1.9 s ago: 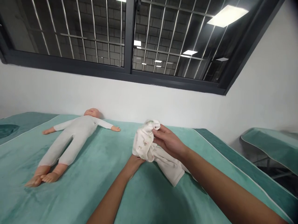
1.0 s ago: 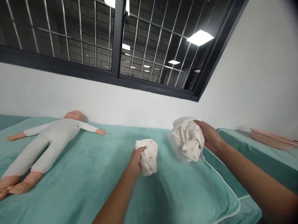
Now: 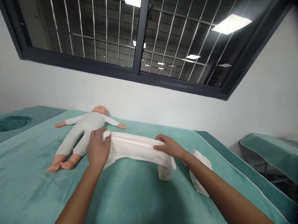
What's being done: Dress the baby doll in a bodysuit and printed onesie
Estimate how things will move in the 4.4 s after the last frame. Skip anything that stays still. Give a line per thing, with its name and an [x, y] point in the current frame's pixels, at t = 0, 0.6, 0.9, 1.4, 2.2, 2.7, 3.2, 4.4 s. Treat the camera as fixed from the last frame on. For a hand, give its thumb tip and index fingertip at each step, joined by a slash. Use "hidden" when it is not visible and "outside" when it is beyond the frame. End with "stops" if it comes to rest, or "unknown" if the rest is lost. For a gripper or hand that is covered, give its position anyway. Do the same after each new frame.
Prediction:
white printed long-sleeved baby top: [136, 149] [128, 162] [133, 164] [142, 155] [149, 143] [146, 154] [141, 152] [140, 149]
left hand: [108, 136]/[107, 130] [138, 163]/[138, 166] [133, 145]/[137, 144] [135, 137]/[136, 136] [114, 127]/[119, 126] [112, 130]/[114, 129] [133, 140]/[133, 136] [132, 138]/[132, 134]
right hand: [154, 148]/[155, 143] [183, 162]/[182, 156] [151, 148]/[148, 147] [154, 138]/[154, 137] [178, 135]/[172, 133] [176, 138]/[172, 137] [148, 140]/[149, 137] [148, 137]/[150, 135]

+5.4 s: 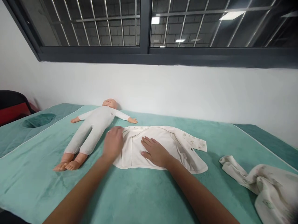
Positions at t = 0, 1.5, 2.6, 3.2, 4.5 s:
left hand: [121, 134]/[124, 129] [176, 168]/[178, 169] [118, 170]/[126, 171] [120, 170]/[125, 174] [120, 168]/[124, 169]
right hand: [142, 153]/[139, 143] [185, 142]/[182, 138] [165, 172]/[168, 176] [153, 159]/[155, 145] [160, 135]/[159, 129]

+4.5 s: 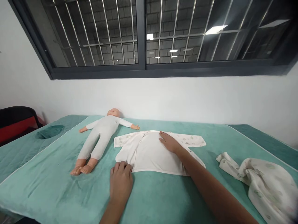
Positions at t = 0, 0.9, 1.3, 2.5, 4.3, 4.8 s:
right hand: [161, 139]/[159, 134] [140, 163]/[142, 151] [141, 147]/[144, 140] [137, 148]/[138, 139] [115, 116]/[119, 117] [109, 113]/[110, 116]

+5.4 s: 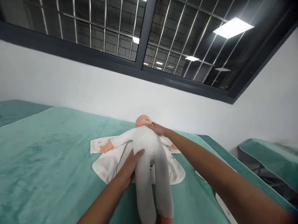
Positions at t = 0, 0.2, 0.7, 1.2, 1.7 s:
white printed long-sleeved baby top: [128, 159] [128, 159] [131, 169] [131, 166] [130, 163]
left hand: [145, 148]/[144, 145] [145, 151]/[147, 152] [135, 148]/[138, 148] [120, 140]/[121, 142] [124, 135]/[123, 136]
right hand: [144, 124]/[142, 124] [149, 129]/[150, 127] [115, 145]/[119, 144] [123, 135]/[124, 136] [125, 139]/[126, 140]

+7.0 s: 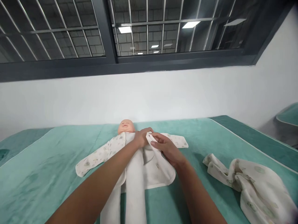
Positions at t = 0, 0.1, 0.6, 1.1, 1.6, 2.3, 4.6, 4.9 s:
baby doll with white body: [129, 156] [128, 156] [126, 166] stops
white printed long-sleeved baby top: [149, 161] [148, 159] [132, 158] [127, 163] [126, 161] [126, 162] [79, 209] [79, 209]
white printed baby pants: [258, 189] [258, 189] [258, 189] [258, 189] [258, 189] [258, 189] hidden outside
left hand: [153, 140]/[154, 136] [150, 138]/[152, 135] [126, 132]/[129, 132] [132, 139]/[128, 136] [123, 133]/[124, 132] [124, 155]/[124, 149] outside/[86, 204] outside/[80, 213]
right hand: [152, 142]/[148, 135] [146, 148]/[143, 138] [135, 159]/[138, 159] [125, 161]/[126, 170] [124, 161]/[123, 169] [134, 167]/[145, 178] [111, 205]/[110, 199] [132, 186]/[134, 183]

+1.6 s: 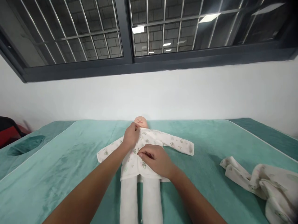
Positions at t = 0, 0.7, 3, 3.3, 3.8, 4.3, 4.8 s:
white printed long-sleeved baby top: [143, 153] [143, 154] [119, 179] stops
white printed baby pants: [272, 190] [272, 190] outside outside outside outside hidden
left hand: [138, 129]/[139, 128] [140, 148]/[141, 143] outside/[117, 181] [102, 197]/[112, 187] [105, 192]/[115, 167] outside/[122, 196] [76, 187]/[75, 166]
right hand: [142, 153]/[140, 160] [151, 160]/[161, 172] [142, 182]/[137, 179] [155, 172]/[155, 171] outside/[127, 210] [143, 214]/[143, 186] [133, 215]/[137, 214]

